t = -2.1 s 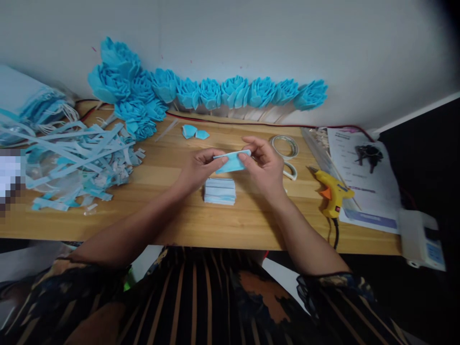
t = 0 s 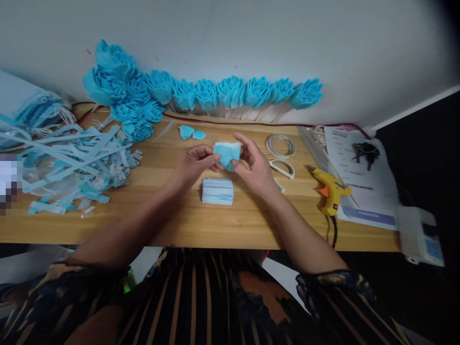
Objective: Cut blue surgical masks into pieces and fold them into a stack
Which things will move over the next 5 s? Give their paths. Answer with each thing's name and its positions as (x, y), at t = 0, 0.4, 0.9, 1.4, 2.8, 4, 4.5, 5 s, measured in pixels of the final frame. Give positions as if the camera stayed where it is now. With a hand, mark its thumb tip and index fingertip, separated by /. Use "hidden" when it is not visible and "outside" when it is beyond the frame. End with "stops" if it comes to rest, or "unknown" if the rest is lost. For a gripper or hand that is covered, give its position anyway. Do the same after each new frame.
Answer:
folded blue-and-white mask piece: (227, 155) (224, 154) (226, 154) (227, 159) (224, 169) (221, 157) (225, 161) (222, 158)
right hand: (227, 160)/(231, 134) (232, 159)/(230, 135) (225, 165)/(223, 143) (227, 161)/(227, 157) (227, 161)/(225, 163) (226, 164)/(223, 148) (229, 159)/(229, 160) (240, 151)/(237, 156)

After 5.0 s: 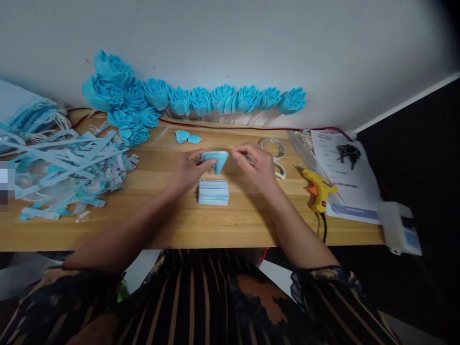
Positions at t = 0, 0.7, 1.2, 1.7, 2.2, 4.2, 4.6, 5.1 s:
folded blue-and-white mask piece: (217, 160) (199, 145) (206, 150) (218, 158) (221, 160) (218, 165) (222, 160) (220, 159)
white-handled scissors: (277, 171) (262, 173) (251, 170) (258, 175) stops
left hand: (218, 160)/(214, 162) (203, 144)/(202, 144) (212, 148)/(209, 150) (218, 161)/(216, 161) (223, 164)/(218, 163) (221, 165)/(218, 168) (219, 161)/(216, 167) (220, 159)/(213, 165)
right hand: (234, 153)/(231, 158) (252, 176)/(253, 158) (253, 171)/(250, 159) (211, 159)/(213, 144) (218, 167)/(216, 146) (220, 156)/(220, 160) (227, 149)/(227, 153) (214, 162)/(216, 151)

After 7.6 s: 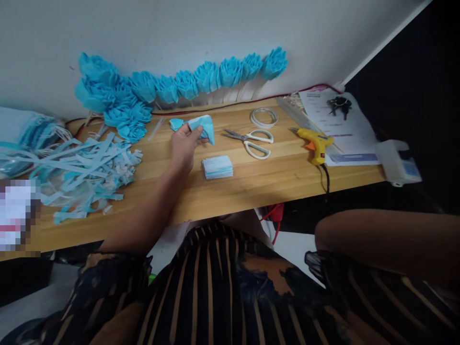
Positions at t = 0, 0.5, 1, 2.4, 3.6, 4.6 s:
white-handled scissors: (250, 141) (250, 141) hidden (241, 160) (239, 161) (242, 166)
left hand: (202, 126)/(201, 124) (201, 126)/(200, 125) (204, 125)/(201, 126) (197, 128)/(198, 122) (208, 129)/(207, 127) (212, 129)/(210, 128)

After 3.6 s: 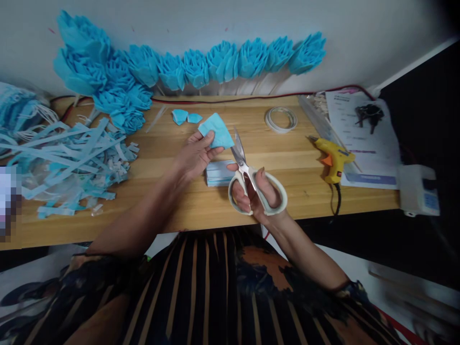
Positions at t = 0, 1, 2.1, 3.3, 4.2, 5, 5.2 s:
folded blue-and-white mask piece: (216, 131) (220, 132) (213, 132) (226, 146) (227, 146) (222, 146) (219, 142)
white-handled scissors: (249, 179) (251, 185) (248, 188) (250, 181) (251, 185) (248, 189) (248, 189)
left hand: (216, 130)/(215, 127) (220, 132)/(218, 130) (218, 135)/(214, 133) (235, 150)/(226, 146) (235, 150)/(228, 145) (232, 144)/(225, 148) (228, 139)/(223, 143)
right hand: (259, 165)/(225, 165) (258, 177)/(228, 174) (257, 184)/(224, 179) (267, 171)/(231, 175) (270, 177)/(228, 182) (261, 183)/(227, 181) (261, 184)/(227, 181)

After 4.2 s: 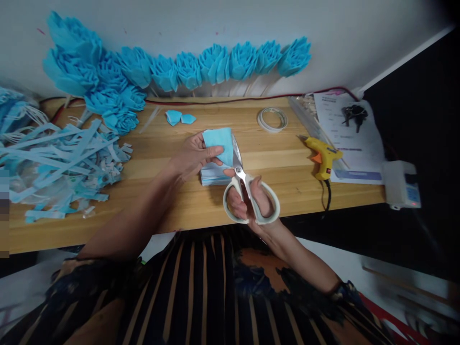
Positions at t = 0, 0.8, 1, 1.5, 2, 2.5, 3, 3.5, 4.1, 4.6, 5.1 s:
folded blue-and-white mask piece: (220, 145) (215, 145) (212, 141) (216, 149) (221, 154) (222, 153) (221, 152) (221, 152) (221, 157) (219, 157) (213, 145)
white-handled scissors: (244, 182) (241, 186) (241, 186) (242, 185) (245, 183) (245, 179) (245, 181) (246, 183) (242, 180) (245, 184) (270, 160)
left hand: (228, 149)/(221, 144) (225, 142)/(218, 147) (221, 138)/(216, 142) (225, 143)/(220, 150) (228, 151)/(227, 153) (229, 151)/(225, 156) (226, 147)/(224, 151) (227, 149)/(221, 152) (231, 153)/(222, 157) (228, 152)/(220, 155) (220, 137)/(216, 140)
right hand: (260, 173)/(221, 180) (253, 179)/(220, 179) (253, 180)/(221, 179) (251, 180)/(221, 177) (254, 179)/(232, 167) (260, 170)/(228, 167) (260, 174)/(231, 164) (260, 179)/(232, 161) (258, 171)/(229, 166) (259, 174)/(227, 167) (273, 166)/(269, 149)

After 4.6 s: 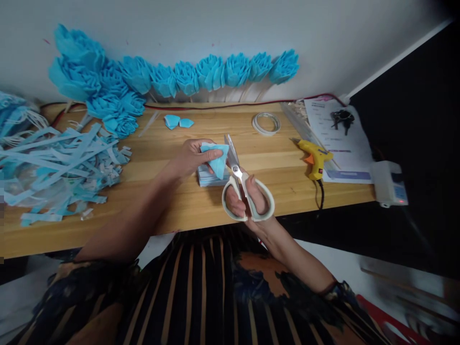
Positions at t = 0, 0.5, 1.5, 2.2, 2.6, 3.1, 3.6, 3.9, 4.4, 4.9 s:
folded blue-and-white mask piece: (216, 158) (210, 147) (212, 139) (221, 145) (213, 142) (215, 151) (215, 144) (215, 144) (211, 145) (217, 139)
white-handled scissors: (241, 182) (266, 161) (272, 161) stops
left hand: (225, 153)/(217, 157) (217, 139)/(214, 142) (210, 133)/(211, 135) (212, 140)/(220, 148) (210, 132)/(213, 141) (216, 145)/(211, 154) (213, 139)/(211, 144) (214, 141)/(212, 146) unknown
right hand: (254, 172)/(224, 167) (268, 167)/(264, 151) (214, 131)/(222, 144) (225, 135)/(218, 137) (223, 138)/(210, 143) (217, 140)/(211, 130) (220, 134)/(225, 140) (217, 138)/(219, 136) (216, 138)/(218, 143) (224, 129)/(226, 136)

